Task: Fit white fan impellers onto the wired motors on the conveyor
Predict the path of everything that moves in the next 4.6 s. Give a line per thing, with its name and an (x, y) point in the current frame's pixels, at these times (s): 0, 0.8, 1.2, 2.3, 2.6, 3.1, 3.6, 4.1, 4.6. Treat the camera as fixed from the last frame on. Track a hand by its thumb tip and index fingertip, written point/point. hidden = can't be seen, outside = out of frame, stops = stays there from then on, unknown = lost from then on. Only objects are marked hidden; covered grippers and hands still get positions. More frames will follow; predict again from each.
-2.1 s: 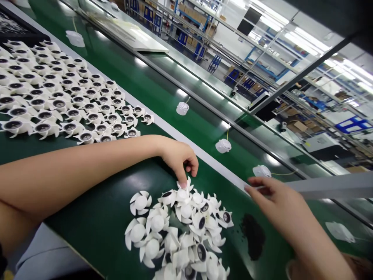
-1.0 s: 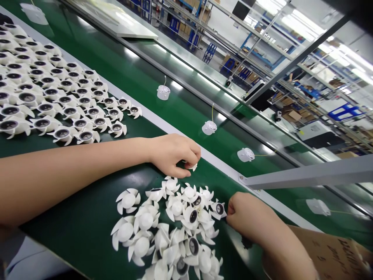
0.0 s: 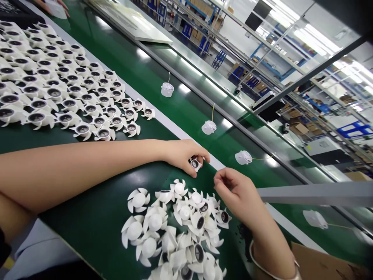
white fan impeller: (179, 188) (179, 188) (179, 188) (179, 188) (179, 188) (178, 192) (188, 180) (198, 168) (201, 172)
white wired motor housing: (244, 157) (244, 157) (227, 148) (189, 161) (190, 162) (209, 143) stops
left hand: (194, 176)/(209, 164) (191, 176)/(216, 149) (194, 182)/(216, 153) (200, 160)/(197, 154) (197, 162)/(197, 153) (179, 190)/(188, 169) (182, 181)/(191, 181) (198, 176)/(204, 176) (195, 177)/(206, 170)
right hand: (218, 182)/(217, 185) (197, 169)/(196, 171) (228, 150)/(234, 142) (198, 169)/(200, 165) (195, 168)/(199, 167) (228, 177)/(236, 162) (239, 242)/(236, 237) (238, 244)/(232, 235) (234, 208)/(234, 212)

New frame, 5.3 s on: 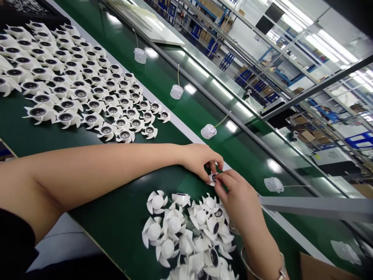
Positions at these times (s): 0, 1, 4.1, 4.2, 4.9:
white fan impeller: (181, 199) (181, 199) (197, 187) (202, 191) (201, 185)
white wired motor housing: (273, 184) (260, 168) (205, 130) stops
left hand: (208, 183)/(220, 173) (206, 183)/(220, 170) (205, 201)/(213, 198) (207, 203)/(216, 203) (200, 192)/(205, 190)
right hand: (218, 179)/(215, 181) (254, 166)/(262, 166) outside outside (259, 246)/(248, 241)

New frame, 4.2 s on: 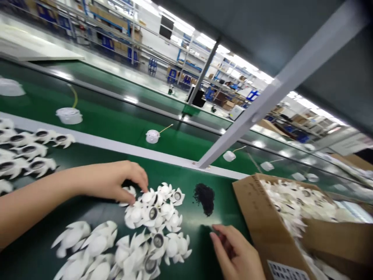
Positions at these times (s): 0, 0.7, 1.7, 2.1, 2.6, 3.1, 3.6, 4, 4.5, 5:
white fan impeller: (128, 194) (130, 190) (147, 176) (144, 176) (146, 174) (148, 175) (144, 175) (146, 175) (147, 173) hidden
white wired motor housing: (229, 156) (229, 156) (229, 156) (229, 156) (229, 156) (196, 133) (176, 145) (132, 173) (139, 171) (128, 137)
left hand: (132, 203)/(145, 197) (125, 198)/(133, 192) (144, 188)/(152, 170) (143, 187)/(148, 172) (143, 186)/(148, 172) (144, 189)/(152, 170) (144, 190)/(155, 161) (147, 166)/(148, 164) (148, 167)/(149, 161) (140, 187)/(165, 196)
right hand: (213, 234)/(210, 230) (196, 203)/(193, 205) (155, 177)/(155, 180) (147, 176)/(150, 180) (148, 183)/(149, 184) (184, 140)/(194, 136) (176, 148)/(185, 137) (147, 179)/(147, 176) (149, 178)/(146, 175) (186, 179)/(184, 180)

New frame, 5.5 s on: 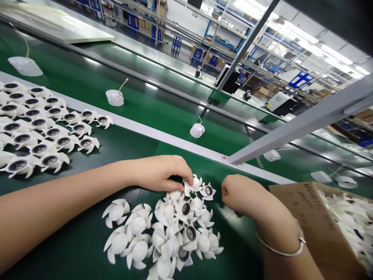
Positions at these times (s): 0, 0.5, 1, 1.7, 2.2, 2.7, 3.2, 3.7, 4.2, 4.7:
white fan impeller: (188, 187) (183, 171) (182, 161) (183, 166) (182, 167) (181, 167) (182, 166) (183, 168) (182, 167) (184, 172)
white wired motor housing: (272, 156) (272, 156) (272, 156) (272, 156) (272, 156) (272, 156) (272, 156) (272, 156) (221, 142) (199, 137)
left hand: (183, 190)/(193, 189) (186, 172)/(185, 167) (183, 163)/(180, 158) (181, 172)/(185, 163) (182, 173)/(184, 164) (179, 171)/(183, 166) (181, 171)/(183, 165) (180, 171)/(184, 164) (179, 169)/(184, 162) (178, 169)/(185, 170)
right hand: (235, 201)/(234, 205) (232, 201)/(229, 200) (231, 197)/(229, 198) (221, 179)/(223, 183) (205, 169)/(205, 171) (186, 167)/(186, 171) (192, 174)/(189, 180) (211, 151)/(207, 150) (220, 133)/(226, 132) (221, 139)/(218, 131)

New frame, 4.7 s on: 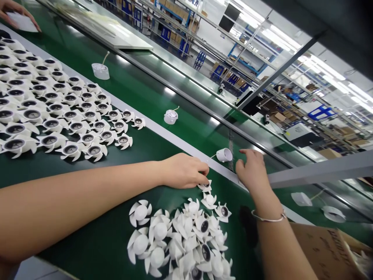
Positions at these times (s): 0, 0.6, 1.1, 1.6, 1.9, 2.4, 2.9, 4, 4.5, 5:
white fan impeller: (209, 200) (209, 200) (209, 200) (209, 200) (209, 200) (209, 200) (209, 200) (209, 193) (206, 189) (206, 189)
white wired motor housing: (224, 155) (240, 159) (212, 179) (213, 178) (216, 183) (223, 136) stops
heap of white fan impellers: (181, 239) (181, 239) (181, 239) (181, 239) (181, 239) (181, 239) (187, 243) (191, 228) (187, 214) (185, 224)
left hand: (200, 182)/(206, 184) (198, 179)/(207, 182) (201, 171)/(213, 172) (201, 175)/(209, 180) (198, 173)/(213, 175) (215, 180)/(223, 168) outside/(191, 243) (181, 278)/(194, 218) unknown
right hand: (243, 161)/(240, 152) (232, 161)/(244, 152) (212, 189)/(209, 186) (213, 186)/(208, 182) (214, 188)/(209, 183) (235, 216)/(231, 178) outside/(219, 235) (190, 275)/(214, 213) (191, 247)/(208, 206) (261, 225)/(255, 222)

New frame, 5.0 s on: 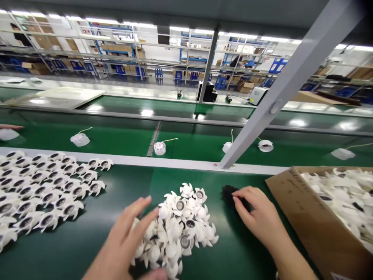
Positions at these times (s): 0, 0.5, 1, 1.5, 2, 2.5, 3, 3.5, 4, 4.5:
white fan impeller: (186, 191) (188, 189) (186, 175) (182, 176) stops
white wired motor housing: (227, 147) (227, 147) (227, 147) (227, 147) (227, 147) (227, 147) (195, 147) (177, 171) (176, 175) (177, 175)
right hand: (236, 198)/(232, 197) (232, 204)/(228, 207) (228, 205)/(228, 210) (224, 200)/(225, 205) (183, 177)/(184, 179) (182, 181)/(182, 181) (193, 150)/(196, 141) (181, 179)/(183, 174) (180, 178)/(181, 177) (182, 179)/(182, 178)

